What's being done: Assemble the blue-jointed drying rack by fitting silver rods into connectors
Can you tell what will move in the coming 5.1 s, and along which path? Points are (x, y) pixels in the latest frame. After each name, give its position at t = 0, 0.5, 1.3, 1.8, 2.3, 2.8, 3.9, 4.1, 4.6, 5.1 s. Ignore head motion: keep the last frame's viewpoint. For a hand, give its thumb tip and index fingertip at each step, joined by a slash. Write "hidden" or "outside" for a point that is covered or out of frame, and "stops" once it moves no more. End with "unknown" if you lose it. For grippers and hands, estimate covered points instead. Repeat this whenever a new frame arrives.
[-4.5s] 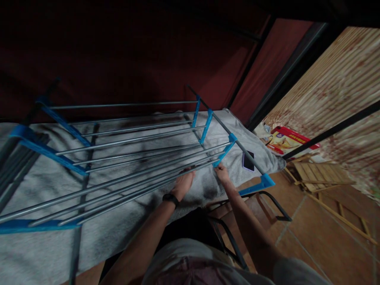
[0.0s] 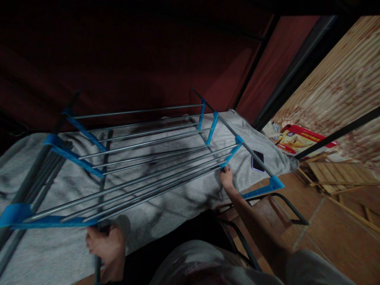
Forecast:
drying rack with blue joints: hidden (154, 156) (156, 155) (155, 154) (155, 155) (155, 155) (160, 162) (159, 162) (156, 157) (156, 156)

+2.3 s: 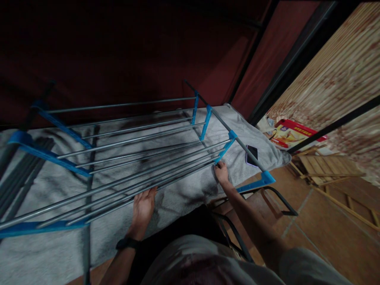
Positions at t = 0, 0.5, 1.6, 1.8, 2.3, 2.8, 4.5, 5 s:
drying rack with blue joints: (145, 152) (146, 152) (151, 159) (151, 159) (147, 155) stops
silver rod: (158, 187) (158, 187) (166, 186) (165, 187) (159, 188) stops

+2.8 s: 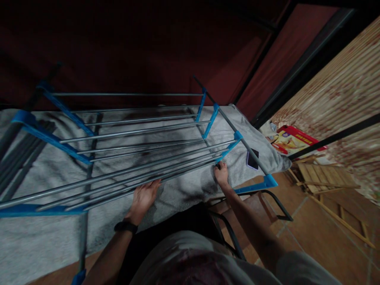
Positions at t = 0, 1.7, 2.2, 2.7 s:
drying rack with blue joints: (150, 146) (151, 145) (151, 145) (152, 139)
silver rod: (151, 150) (151, 150) (151, 150) (180, 141)

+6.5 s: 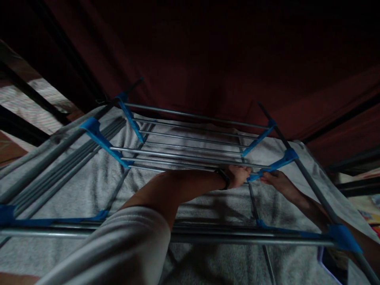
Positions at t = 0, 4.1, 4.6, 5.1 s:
left hand: (250, 176)/(250, 176) (241, 182)/(249, 180) unknown

